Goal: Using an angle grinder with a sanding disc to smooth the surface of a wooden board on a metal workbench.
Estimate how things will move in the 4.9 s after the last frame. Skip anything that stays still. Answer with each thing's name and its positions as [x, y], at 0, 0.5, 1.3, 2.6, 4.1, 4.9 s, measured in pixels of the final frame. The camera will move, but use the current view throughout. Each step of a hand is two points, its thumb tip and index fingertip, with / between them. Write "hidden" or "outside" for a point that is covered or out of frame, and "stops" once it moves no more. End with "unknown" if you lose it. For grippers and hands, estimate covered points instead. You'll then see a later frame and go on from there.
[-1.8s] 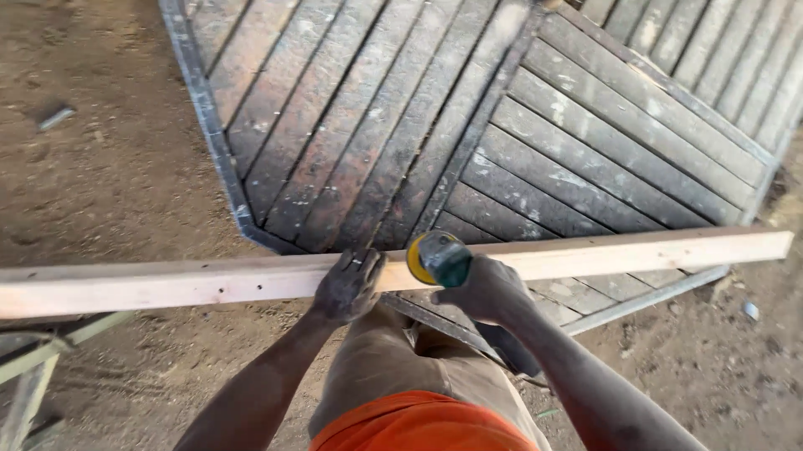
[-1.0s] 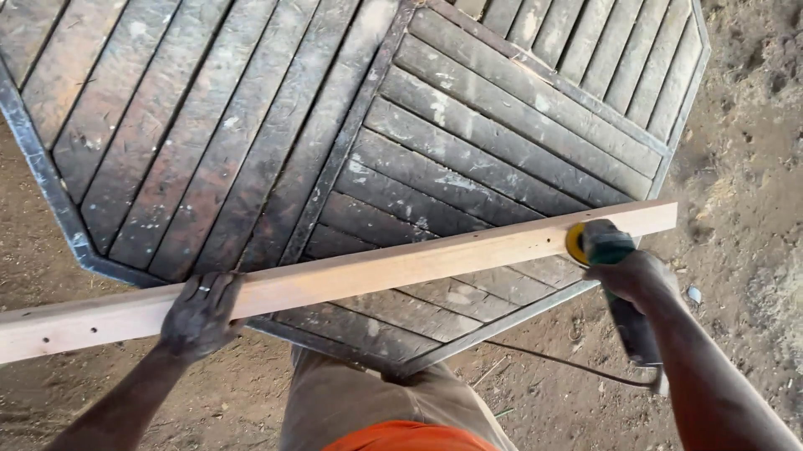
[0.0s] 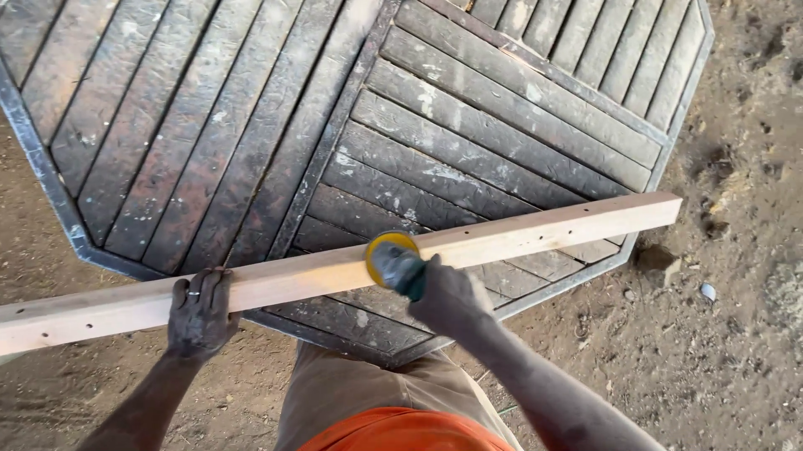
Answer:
green angle grinder with yellow sanding disc: [414, 278] [676, 232] [670, 274] [298, 261] [686, 244] [297, 266]
long pale wooden board with drilled holes: [295, 278] [303, 279] [314, 260] [250, 252] [282, 243] [251, 224]
left hand: [234, 306]/[230, 273] [228, 311]/[227, 274] [232, 302]/[230, 251] [209, 278]/[202, 248] [221, 273]/[206, 235] [217, 256]/[207, 220]
right hand: [405, 313]/[435, 271] [656, 253]/[670, 247] [635, 286]/[652, 286] [279, 298]/[322, 264] [652, 257]/[671, 265] [289, 300]/[317, 262]

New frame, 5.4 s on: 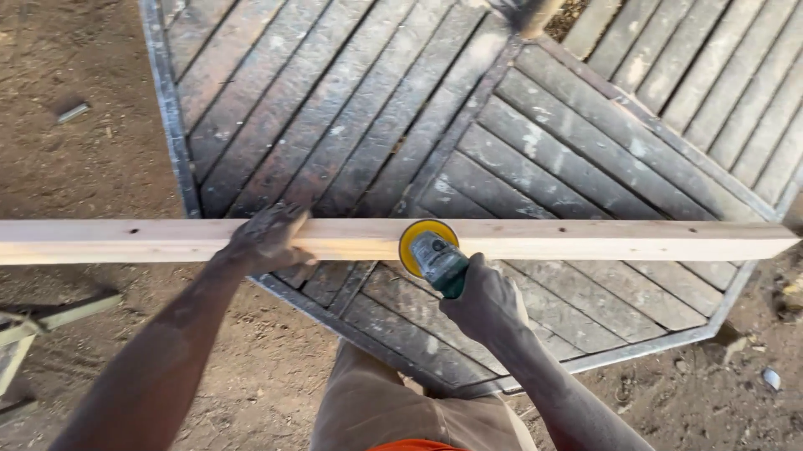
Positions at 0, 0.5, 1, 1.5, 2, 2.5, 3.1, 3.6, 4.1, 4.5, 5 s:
green angle grinder with yellow sanding disc: [453, 278] [678, 277] [760, 301] [691, 344] [635, 368] [655, 358] outside [790, 431] [663, 372] [474, 341] [385, 286]
long pale wooden board with drilled holes: [358, 239] [371, 242] [365, 251] [407, 249] [368, 269] [390, 266] [388, 262] [397, 254] [379, 250] [363, 240] [363, 233]
left hand: [312, 260]/[305, 225] [313, 267]/[311, 216] [313, 280]/[310, 232] [542, 250]/[527, 212] [510, 297]/[502, 248] [514, 312]/[505, 274] [505, 307]/[490, 261] [515, 291]/[509, 251] [333, 280]/[322, 218] [294, 249]/[301, 200] [295, 241]/[300, 199]
right hand: [448, 304]/[471, 279] [659, 298]/[684, 280] [726, 312]/[747, 308] [667, 356]/[683, 356] [620, 385]/[645, 371] [640, 379]/[667, 373] [795, 410]/outside [748, 422]/[755, 435] [629, 382]/[652, 387] [455, 369]/[482, 343] [372, 313]/[399, 295]

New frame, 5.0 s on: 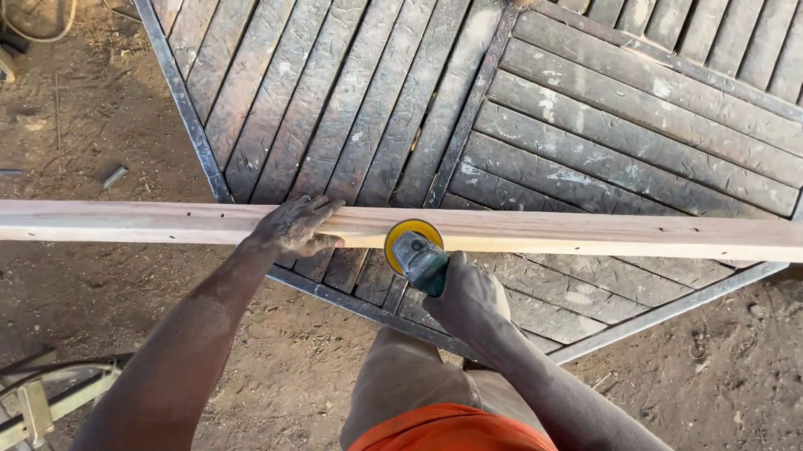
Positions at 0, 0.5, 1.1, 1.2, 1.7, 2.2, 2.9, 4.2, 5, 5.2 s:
green angle grinder with yellow sanding disc: [434, 273] [543, 258] outside outside [574, 266] outside outside outside [693, 285] [598, 271]
long pale wooden board with drilled holes: [401, 228] [406, 227] [389, 231] [387, 231] [383, 230] [378, 233] [374, 238] [371, 234] [382, 210] [376, 205]
left hand: [340, 247]/[337, 208] [346, 244]/[340, 204] [337, 248]/[334, 201] [335, 248]/[332, 201] [336, 247]/[330, 198] [329, 248]/[328, 199] [323, 256]/[312, 214] [325, 251]/[318, 200] [331, 237]/[306, 189] [323, 228]/[294, 183]
right hand: [427, 301]/[450, 280] [535, 286]/[562, 271] outside outside [574, 293]/[595, 274] [765, 289]/outside [787, 307]/outside outside [652, 299]/[668, 308] [565, 290]/[598, 281]

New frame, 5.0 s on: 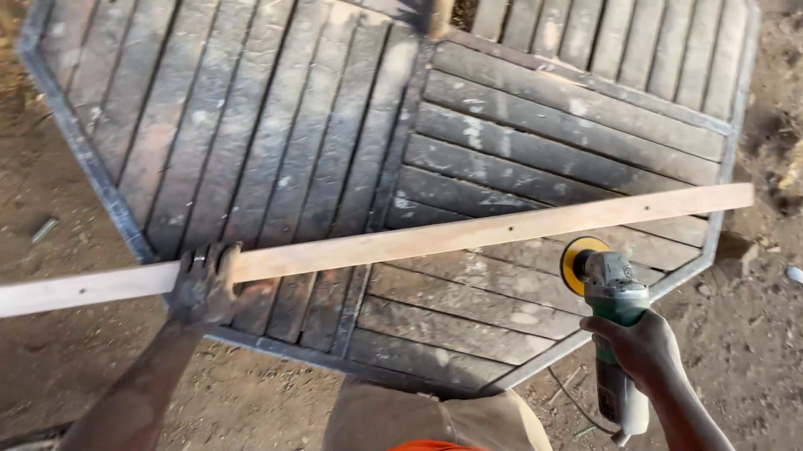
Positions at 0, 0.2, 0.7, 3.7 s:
green angle grinder with yellow sanding disc: [619, 308] [529, 304] [346, 297] [770, 228]
left hand: [267, 291]/[234, 245] [261, 280]/[223, 237] [252, 280]/[230, 232] unknown
right hand: [583, 325]/[599, 332] [499, 327]/[532, 313] [340, 332]/[365, 296] [734, 251]/[757, 247]

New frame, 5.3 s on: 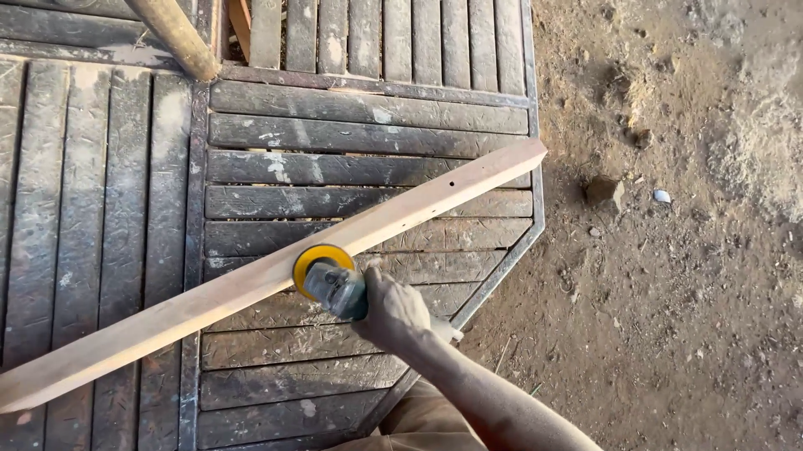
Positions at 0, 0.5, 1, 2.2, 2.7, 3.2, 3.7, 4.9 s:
green angle grinder with yellow sanding disc: [351, 296] [561, 176] [500, 197] [434, 398] [517, 392] [623, 402] [665, 392] [680, 196]
long pale wooden board with drilled holes: hidden hidden [145, 328] [140, 336] [128, 343] [128, 343] [128, 343] [151, 347]
right hand: [354, 324]/[365, 286] [536, 197]/[566, 188] [481, 219]/[511, 200] [404, 426]/[424, 417] [494, 420]/[506, 409] [600, 424]/[600, 407] [640, 409]/[639, 392] [668, 218]/[658, 208]

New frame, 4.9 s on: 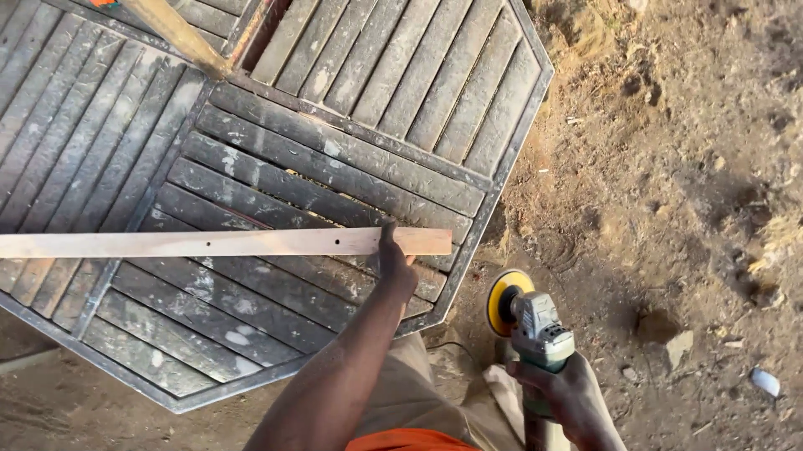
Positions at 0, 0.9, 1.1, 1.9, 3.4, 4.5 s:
green angle grinder with yellow sanding disc: [546, 353] [543, 325] [526, 316] [540, 318] [543, 323] [554, 347]
long pale wooden board with drilled holes: [56, 246] [11, 272] [18, 275] [30, 274] [15, 274] [33, 262]
left hand: [395, 223]/[393, 228] [376, 280]/[366, 293] [376, 282]/[368, 295] [377, 291]/[365, 306] [376, 276]/[379, 264] [390, 247]/[370, 276]
right hand: [511, 370]/[519, 353] [522, 376]/[510, 332] [519, 353]/[511, 324] [533, 349]/[527, 329] [526, 366]/[526, 335] [542, 377]/[551, 335]

